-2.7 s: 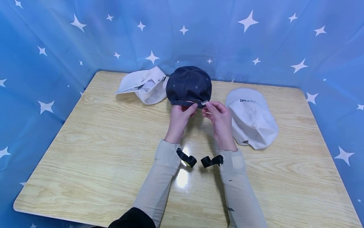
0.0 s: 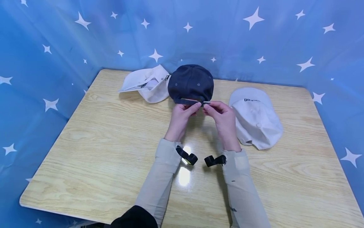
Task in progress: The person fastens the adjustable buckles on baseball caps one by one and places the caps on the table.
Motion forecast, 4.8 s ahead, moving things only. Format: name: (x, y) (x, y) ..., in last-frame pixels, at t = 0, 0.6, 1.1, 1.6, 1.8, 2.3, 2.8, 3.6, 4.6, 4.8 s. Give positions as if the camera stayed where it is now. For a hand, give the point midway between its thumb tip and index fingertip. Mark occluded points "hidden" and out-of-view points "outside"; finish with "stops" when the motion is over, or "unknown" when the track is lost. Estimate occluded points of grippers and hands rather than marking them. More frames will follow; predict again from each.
right hand: (213, 106) (213, 104) (212, 104) (212, 106) (210, 106) (210, 108) (210, 107) (209, 106) (204, 110) (203, 111)

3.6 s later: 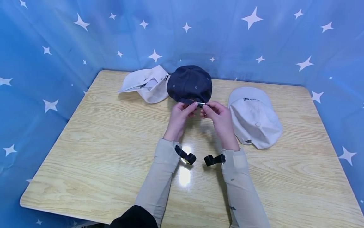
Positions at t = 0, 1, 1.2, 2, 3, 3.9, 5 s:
left hand: (201, 103) (204, 107) (203, 106) (195, 103) (193, 102) (201, 106) (200, 103)
right hand: (208, 106) (203, 110) (202, 111) (201, 115) (205, 111) (212, 103) (210, 104)

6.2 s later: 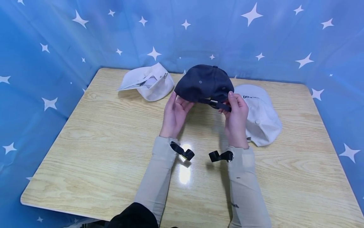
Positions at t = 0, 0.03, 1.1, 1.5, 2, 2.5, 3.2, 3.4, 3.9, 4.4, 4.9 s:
navy baseball cap: (204, 85) (205, 85) (204, 98) (202, 98) (199, 101) (196, 101) stops
left hand: (184, 90) (184, 91) (192, 97) (189, 98) (183, 96) (181, 95) (162, 87) (162, 87) (156, 93) (143, 92) (140, 92)
right hand: (234, 97) (234, 97) (227, 98) (228, 99) (221, 99) (219, 100) (227, 99) (226, 99) (225, 99) (230, 95) (214, 96)

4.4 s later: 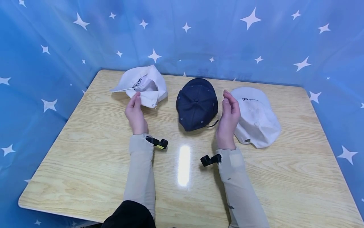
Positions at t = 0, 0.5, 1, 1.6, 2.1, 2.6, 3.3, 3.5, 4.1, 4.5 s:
white Colorado baseball cap: (144, 85) (147, 79) (153, 77) (174, 83) (180, 85) (159, 100) (152, 105) (151, 103) (148, 107) (152, 97)
left hand: (143, 94) (141, 94) (154, 98) (169, 107) (157, 101) (144, 91) (132, 92) (131, 92) (127, 93) (124, 89)
right hand: (230, 97) (214, 98) (194, 98) (197, 93) (201, 92) (179, 103) (177, 104) (178, 104) (175, 112) (181, 104)

